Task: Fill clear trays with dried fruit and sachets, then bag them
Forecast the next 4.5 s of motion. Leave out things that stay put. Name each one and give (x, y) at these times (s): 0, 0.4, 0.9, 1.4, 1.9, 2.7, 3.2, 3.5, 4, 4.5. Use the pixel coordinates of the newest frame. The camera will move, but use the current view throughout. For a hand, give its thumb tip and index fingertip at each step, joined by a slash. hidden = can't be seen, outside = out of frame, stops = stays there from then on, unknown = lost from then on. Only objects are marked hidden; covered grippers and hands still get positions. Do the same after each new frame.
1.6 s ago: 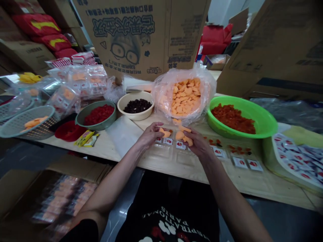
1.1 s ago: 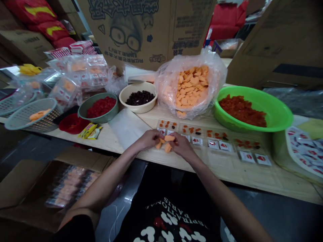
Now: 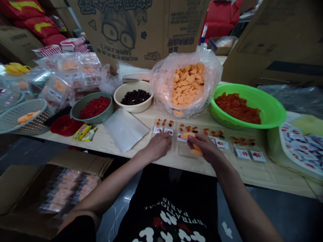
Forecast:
handful of orange fruit slices: (165, 146) (168, 146) (158, 141) stops
handful of orange fruit slices: (192, 143) (198, 150) (203, 150) (198, 149) (188, 150) (189, 149) stops
left hand: (168, 144)/(171, 146) (163, 146)/(165, 146) (186, 145)/(185, 143) (186, 150)/(185, 151) (181, 149)/(185, 147) (182, 148)/(185, 148) (182, 148)/(184, 149) (183, 148)/(183, 150) (178, 104)/(180, 105) (173, 101)/(176, 100)
right hand: (187, 137)/(188, 140) (193, 144)/(195, 152) (204, 145)/(199, 141) (199, 150)/(198, 147) (200, 158)/(186, 144) (202, 157)/(192, 148) (200, 152)/(192, 149) (204, 160)/(193, 154) (200, 119)/(189, 115) (188, 95)/(186, 96)

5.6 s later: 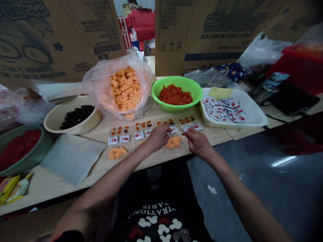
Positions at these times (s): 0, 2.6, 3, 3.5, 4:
handful of orange fruit slices: hidden (211, 133) (216, 132) (213, 137) (203, 139)
right hand: (187, 138)/(180, 136) (214, 136)/(214, 134) (216, 131)/(216, 128) (218, 137)/(213, 133) (210, 142)/(201, 139)

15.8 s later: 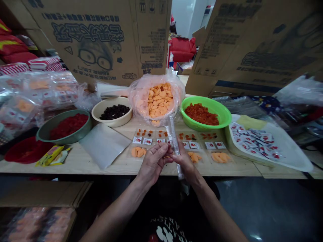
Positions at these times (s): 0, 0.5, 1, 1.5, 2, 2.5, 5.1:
stack of clear plastic lids: (175, 148) (173, 146) (172, 144) (183, 146) (182, 152) (193, 142) (215, 119)
clear plastic lid: hidden (162, 144) (163, 152) (142, 145) stops
left hand: (169, 147)/(171, 147) (170, 150)/(169, 151) (160, 146)/(163, 146) (140, 141)/(138, 135) (179, 149)/(177, 149) (175, 142)/(174, 145) (179, 142)/(178, 144)

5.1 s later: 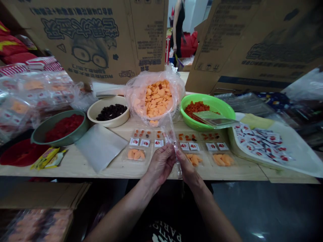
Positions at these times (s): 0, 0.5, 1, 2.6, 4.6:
stack of clear plastic lids: (216, 120) (216, 120) (216, 120) hidden (220, 130)
clear plastic lid: (171, 143) (170, 143) (169, 149) (187, 144) (207, 144)
left hand: (175, 146)/(174, 148) (174, 146)/(173, 149) (174, 151)/(172, 152) (192, 161)/(193, 149) (203, 132)/(198, 135)

